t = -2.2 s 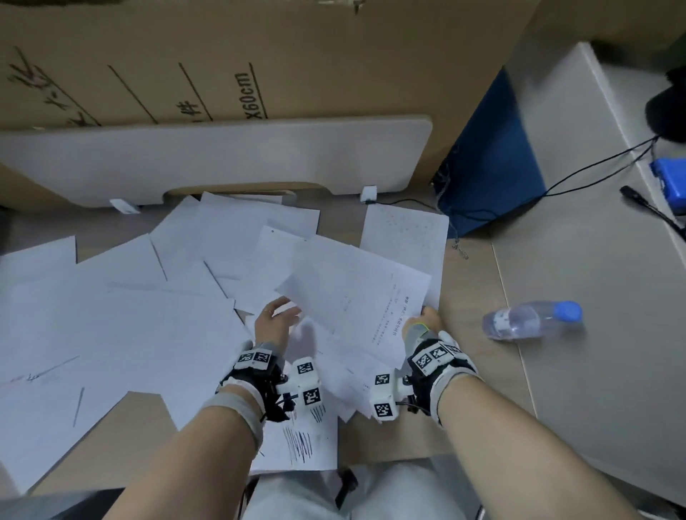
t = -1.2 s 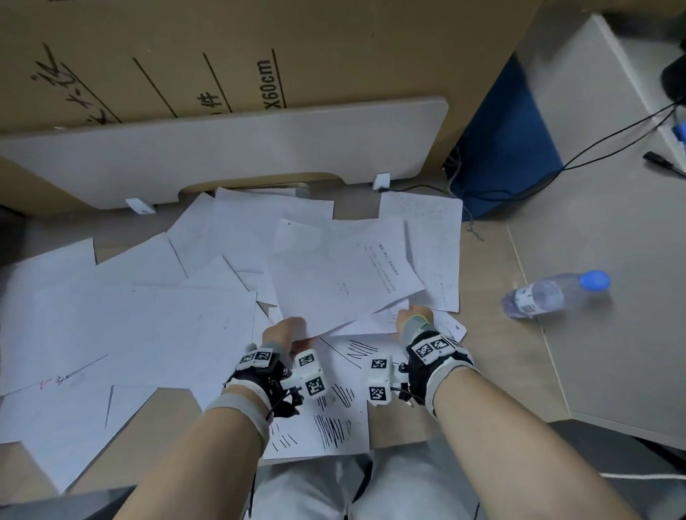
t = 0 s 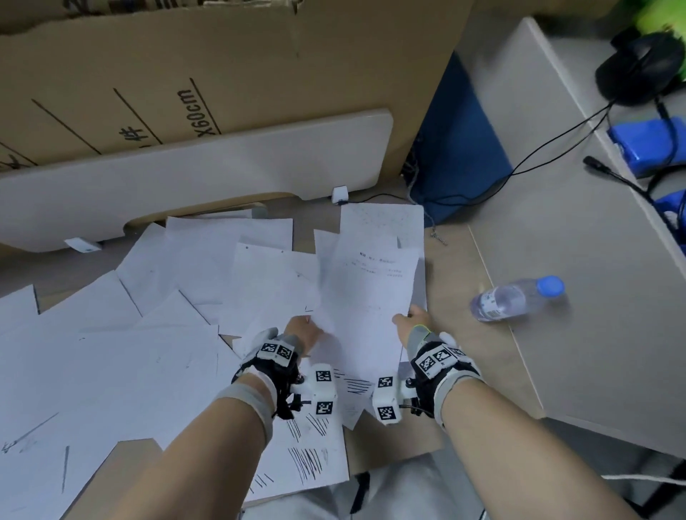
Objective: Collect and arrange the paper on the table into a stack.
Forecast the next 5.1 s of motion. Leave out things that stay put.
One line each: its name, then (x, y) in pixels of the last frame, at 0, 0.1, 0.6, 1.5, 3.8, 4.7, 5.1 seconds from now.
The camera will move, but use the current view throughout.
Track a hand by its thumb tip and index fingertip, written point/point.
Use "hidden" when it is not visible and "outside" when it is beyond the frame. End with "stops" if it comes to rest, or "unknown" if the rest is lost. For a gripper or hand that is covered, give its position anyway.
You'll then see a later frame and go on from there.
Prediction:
stack of white printed papers: (364, 311) (372, 299) (384, 273) (323, 328) (323, 364) (231, 344) (289, 289)
left hand: (319, 332)/(320, 329) (330, 325)/(324, 320) (358, 284)/(342, 276) (300, 346)/(277, 346) (288, 373)/(280, 367) (198, 375)/(203, 373) (255, 313)/(256, 315)
right hand: (397, 324)/(396, 324) (402, 310)/(402, 307) (407, 269)/(429, 274) (349, 332)/(370, 319) (353, 386)/(363, 379) (269, 341)/(267, 337) (328, 278)/(335, 279)

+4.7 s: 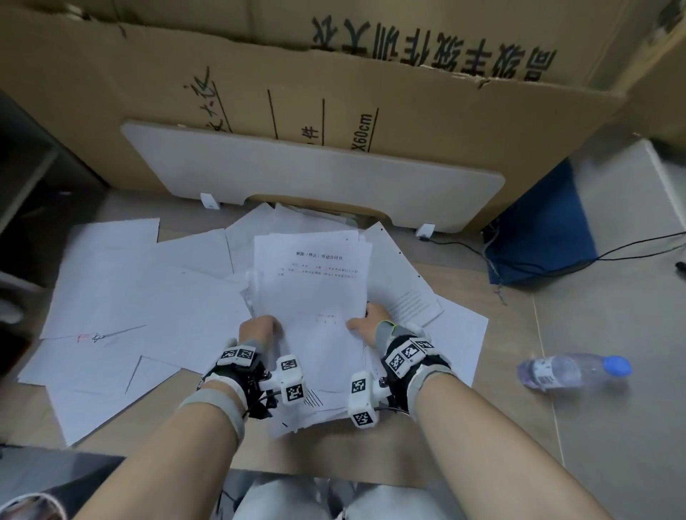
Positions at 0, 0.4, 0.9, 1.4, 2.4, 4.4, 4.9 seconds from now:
stack of white printed papers: (313, 316) (368, 290) (382, 280) (430, 326) (333, 298) (265, 308) (279, 297)
left hand: (277, 333)/(278, 334) (337, 299)/(334, 302) (364, 284)/(354, 295) (406, 302)/(395, 306) (316, 296)/(302, 313) (237, 319)/(229, 327) (256, 310)/(255, 309)
right hand: (348, 324)/(346, 321) (404, 292)/(406, 296) (414, 277)/(419, 274) (453, 321)/(460, 332) (359, 300)/(363, 296) (291, 296)/(303, 295) unknown

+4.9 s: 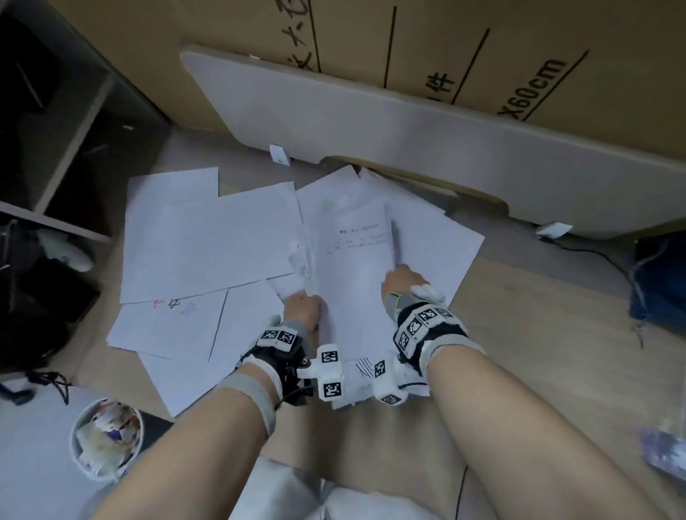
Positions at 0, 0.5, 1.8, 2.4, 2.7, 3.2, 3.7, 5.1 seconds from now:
stack of white printed papers: (352, 295) (359, 295) (351, 325) (297, 322) (230, 306) (266, 319) (305, 269) (224, 269)
white sheet with red and black marks: (169, 324) (169, 324) (169, 324) (169, 324) (169, 324) (165, 279) hidden hidden
blank white sheet: (169, 209) (169, 209) (169, 209) (169, 209) (169, 209) (169, 209) (195, 221) (183, 213)
left hand: (324, 306)/(323, 305) (330, 301)/(317, 303) (315, 334)/(312, 326) (253, 353)/(256, 347) (192, 296)/(196, 298) (201, 253)/(195, 239) (223, 259)/(220, 259) (195, 254)/(192, 259)

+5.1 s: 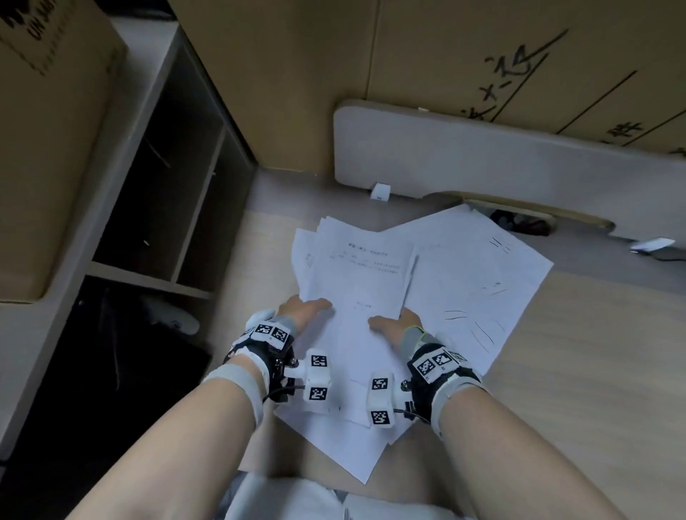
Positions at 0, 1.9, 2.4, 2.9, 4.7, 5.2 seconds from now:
stack of white printed papers: (352, 311) (361, 326) (339, 328) (394, 339) (352, 365) (350, 372)
left hand: (334, 301)/(306, 303) (273, 307)/(291, 331) (296, 326)/(298, 325) (312, 316)/(322, 308) (320, 333)/(314, 325) (322, 331)/(312, 329)
right hand: (361, 321)/(384, 314) (410, 318)/(414, 312) (363, 327)/(382, 303) (447, 327)/(443, 318) (389, 353)/(393, 353) (391, 362)/(400, 373)

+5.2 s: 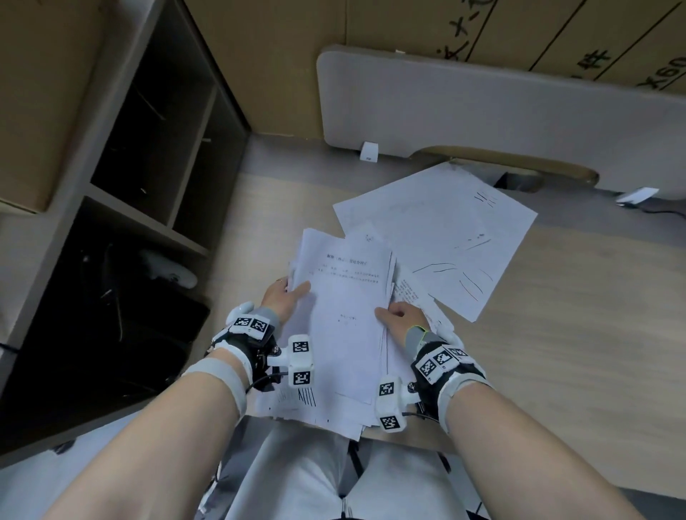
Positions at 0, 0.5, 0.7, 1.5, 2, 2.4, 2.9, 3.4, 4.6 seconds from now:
stack of white printed papers: (338, 322) (346, 337) (355, 337) (414, 314) (433, 315) (427, 316) (391, 285) (347, 281) (336, 287)
left hand: (310, 284)/(301, 284) (323, 313)/(304, 311) (331, 325)/(318, 322) (380, 312)/(369, 306) (399, 307)/(372, 311) (406, 301)/(380, 311) (350, 270)/(339, 278) (312, 282)/(298, 290) (301, 281)/(294, 281)
right hand: (377, 310)/(386, 323) (383, 329)/(395, 322) (394, 342)/(398, 337) (453, 307)/(458, 287) (489, 313)/(481, 310) (495, 305)/(480, 302) (438, 294)/(439, 301) (444, 328)/(442, 322) (513, 237)/(516, 234)

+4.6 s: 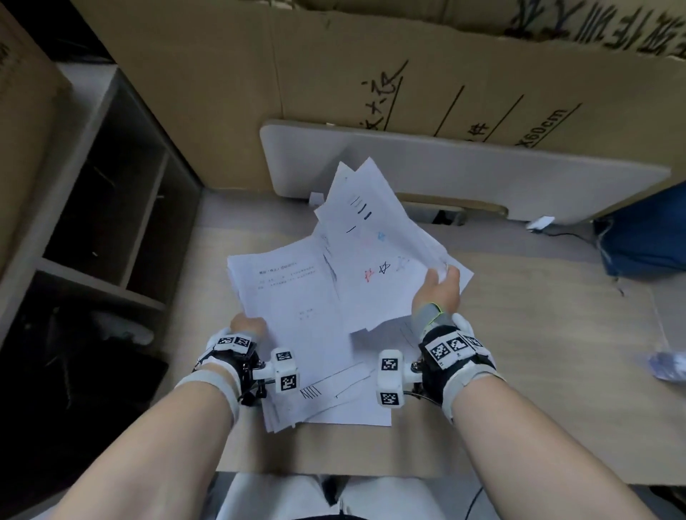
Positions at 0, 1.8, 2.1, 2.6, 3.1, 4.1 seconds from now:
stack of white printed papers: (295, 327) (294, 331) (290, 325) (292, 324) (295, 320) (316, 287)
creased blank white sheet: hidden (378, 282) (375, 262) (357, 246) (360, 211) (329, 274)
white sheet with colorful doodles: (381, 249) (298, 316) (296, 315) (294, 314) (297, 310) hidden
left hand: (260, 326)/(253, 326) (255, 319)/(257, 317) (249, 308)/(241, 321) (253, 292)/(243, 312) (247, 279)/(244, 309) (277, 284)/(278, 279)
right hand: (440, 269)/(443, 266) (415, 288)/(416, 284) (410, 258)/(411, 249) (391, 235)/(384, 231) (387, 201)/(379, 196) (342, 286)/(352, 284)

